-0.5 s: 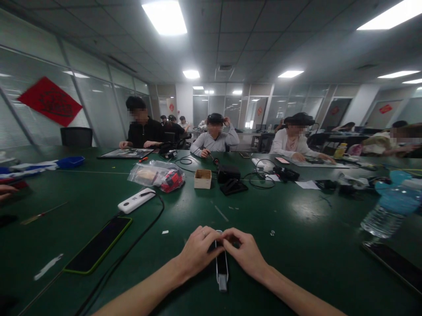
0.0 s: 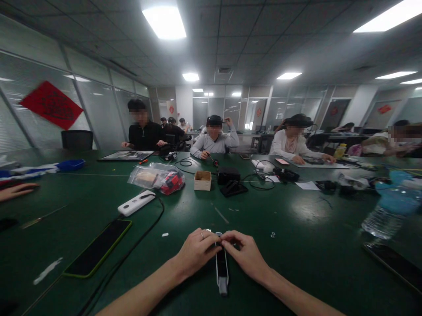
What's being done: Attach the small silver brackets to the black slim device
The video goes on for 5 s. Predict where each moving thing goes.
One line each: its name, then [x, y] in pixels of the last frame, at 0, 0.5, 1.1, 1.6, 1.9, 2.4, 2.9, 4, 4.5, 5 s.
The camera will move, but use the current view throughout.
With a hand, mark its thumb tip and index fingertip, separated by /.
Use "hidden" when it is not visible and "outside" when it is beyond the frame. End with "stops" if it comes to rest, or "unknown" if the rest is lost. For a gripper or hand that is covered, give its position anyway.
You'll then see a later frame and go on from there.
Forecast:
left hand: [219, 245]/[222, 243] [206, 231]/[208, 233] [207, 236]/[206, 239] [209, 236]/[209, 237] stops
right hand: [222, 242]/[219, 242] [227, 238]/[223, 238] [231, 240]/[226, 238] stops

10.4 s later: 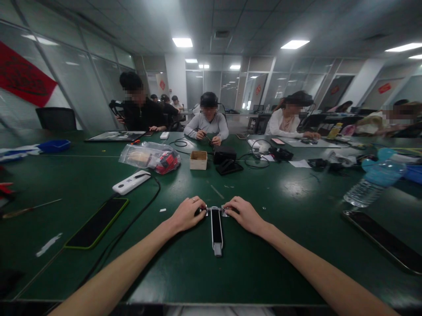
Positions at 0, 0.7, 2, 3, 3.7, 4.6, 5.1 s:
left hand: [205, 211]/[205, 210] [206, 210]/[207, 210] [206, 210]/[207, 210] [205, 210]/[207, 210] [205, 211]/[207, 209] [215, 216]/[217, 214] [206, 211]/[205, 210]
right hand: [226, 210]/[223, 209] [225, 210]/[222, 208] [229, 207]/[225, 208] [237, 202]/[232, 201] [259, 205]/[253, 205] [220, 217]/[214, 211] [224, 211]/[222, 209]

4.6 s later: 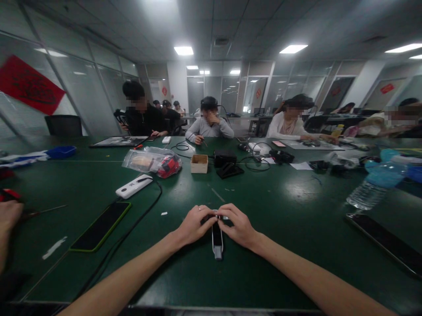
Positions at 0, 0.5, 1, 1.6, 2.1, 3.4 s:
left hand: [215, 218]/[217, 216] [207, 213]/[206, 213] stops
right hand: [220, 219]/[214, 214] [224, 213]/[222, 212] stops

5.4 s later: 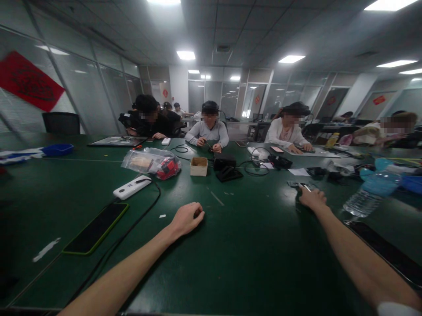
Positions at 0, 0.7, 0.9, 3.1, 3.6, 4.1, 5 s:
black slim device with silver frame: [306, 189] [302, 188] [304, 188] hidden [312, 195] [311, 193] [309, 189]
right hand: [300, 197]/[302, 190] [301, 191]/[295, 184] [302, 189]/[297, 183] unknown

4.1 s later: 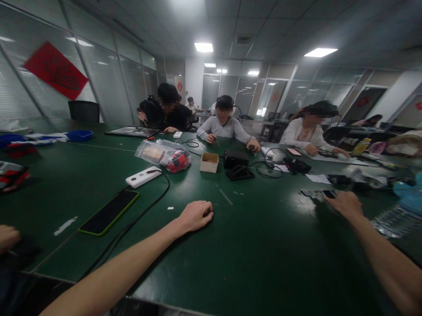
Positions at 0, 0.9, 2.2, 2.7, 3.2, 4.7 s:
black slim device with silver frame: [331, 201] [329, 197] [329, 196] [336, 204] [336, 204] [225, 238]

